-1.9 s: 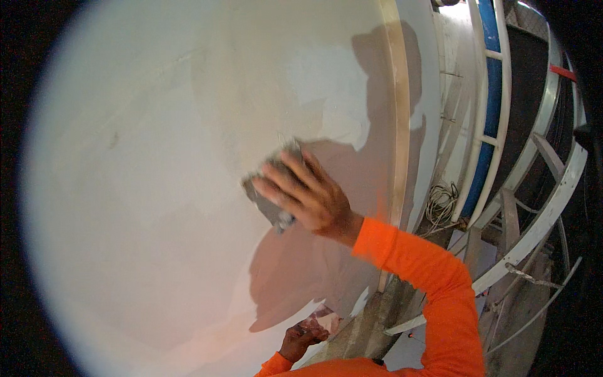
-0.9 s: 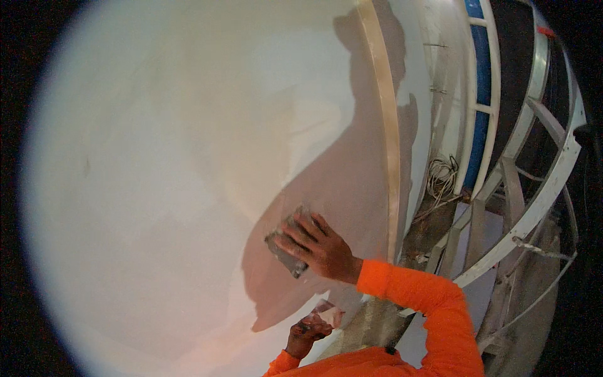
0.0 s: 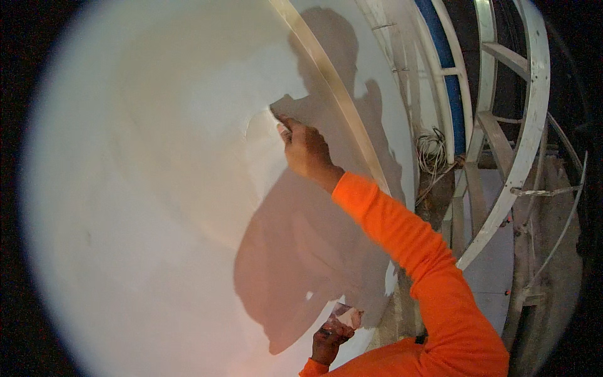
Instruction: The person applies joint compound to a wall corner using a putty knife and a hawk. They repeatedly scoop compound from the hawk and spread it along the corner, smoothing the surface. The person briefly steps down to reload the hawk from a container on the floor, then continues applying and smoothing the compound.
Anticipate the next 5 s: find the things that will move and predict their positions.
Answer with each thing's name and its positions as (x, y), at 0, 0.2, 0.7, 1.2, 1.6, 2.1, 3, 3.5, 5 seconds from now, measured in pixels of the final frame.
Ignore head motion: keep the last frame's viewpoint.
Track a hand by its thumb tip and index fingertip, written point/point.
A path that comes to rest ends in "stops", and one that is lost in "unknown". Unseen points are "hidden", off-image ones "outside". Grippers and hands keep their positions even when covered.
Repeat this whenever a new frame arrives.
dark rectangular putty scraper: (281, 118) (243, 143) (267, 126) (265, 154) (253, 219) (260, 227) (306, 154) (299, 105) (295, 158)
metal scraper holding compound: (343, 320) (342, 321) (338, 324) (340, 321) (338, 323) (340, 321) (331, 325) (332, 323) (336, 322)
right hand: (282, 129)/(283, 120) (251, 158)/(247, 138) (276, 139)/(270, 119) (280, 171)/(260, 144) (264, 213)/(235, 204) (270, 234)/(246, 221) (321, 165)/(306, 145) (309, 121)/(297, 99) (307, 162)/(295, 142)

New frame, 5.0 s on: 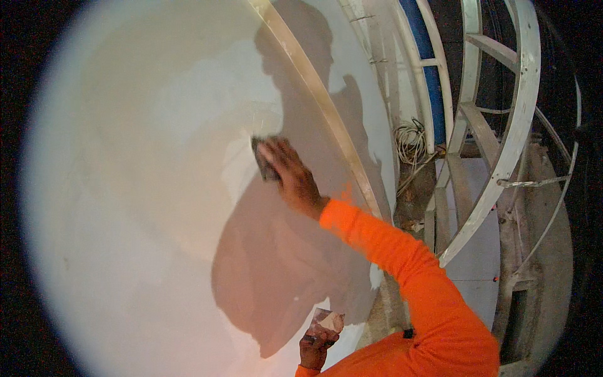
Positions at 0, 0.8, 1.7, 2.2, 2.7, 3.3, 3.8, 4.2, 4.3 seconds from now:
dark rectangular putty scraper: (268, 158) (269, 129) (339, 288) (322, 204) (270, 180) (276, 143) (267, 127) (262, 143) (272, 123)
metal scraper holding compound: (324, 324) (324, 326) (298, 293) (299, 307) (306, 324) (309, 326) stops
left hand: (332, 332)/(327, 330) (325, 332)/(324, 330) (297, 300)/(298, 292) (301, 315)/(297, 309) (310, 332)/(305, 324) (310, 333)/(306, 327) (315, 332)/(309, 325) stops
right hand: (281, 162)/(267, 142) (281, 140)/(269, 119) (352, 290)/(324, 292) (329, 215)/(326, 208) (275, 194)/(264, 174) (278, 158)/(275, 146) (266, 149)/(256, 134) (265, 168)/(258, 145) (269, 141)/(265, 126)

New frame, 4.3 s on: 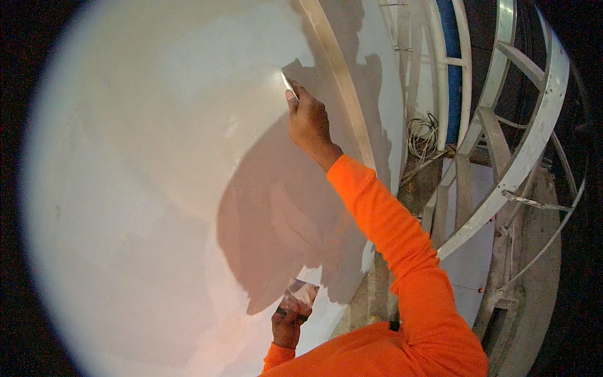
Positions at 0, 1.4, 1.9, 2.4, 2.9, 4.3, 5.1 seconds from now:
dark rectangular putty scraper: (291, 88) (242, 129) (270, 215) (266, 168) (250, 183) (249, 195) (243, 309)
metal scraper holding compound: (299, 298) (302, 300) (299, 301) (300, 303) (301, 303) (306, 315) (286, 351)
left hand: (300, 306)/(296, 300) (302, 310)/(301, 305) (301, 307)/(299, 304) (299, 310)/(298, 307) (302, 311)/(300, 306) (306, 322)/(304, 313) (289, 352)/(290, 341)
right hand: (286, 105)/(284, 90) (254, 148)/(246, 121) (280, 210)/(265, 195) (281, 163)/(274, 144) (270, 191)/(247, 172) (265, 206)/(246, 183) (256, 312)/(239, 297)

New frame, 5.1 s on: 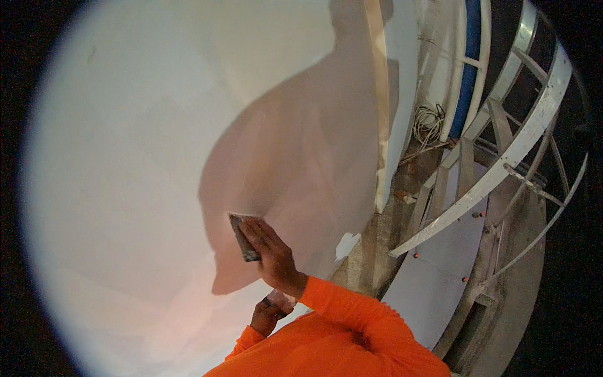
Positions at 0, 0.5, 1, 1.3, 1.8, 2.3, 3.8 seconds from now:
dark rectangular putty scraper: (248, 237) (294, 100) (318, 72) (253, 138) (265, 179) (269, 138) (311, 61)
metal scraper holding compound: (278, 303) (289, 281) (296, 271) (298, 276) (296, 281) stops
left hand: (281, 303)/(283, 292) (292, 289)/(290, 279) (298, 280)/(296, 269) (298, 285)/(297, 276) (295, 287)/(295, 278) (300, 289)/(300, 280) (302, 290)/(299, 280)
right hand: (259, 244)/(248, 219) (292, 110)/(284, 91) (313, 93)/(315, 74) (266, 154)/(255, 121) (275, 183)/(257, 163) (279, 154)/(266, 126) (314, 79)/(312, 57)

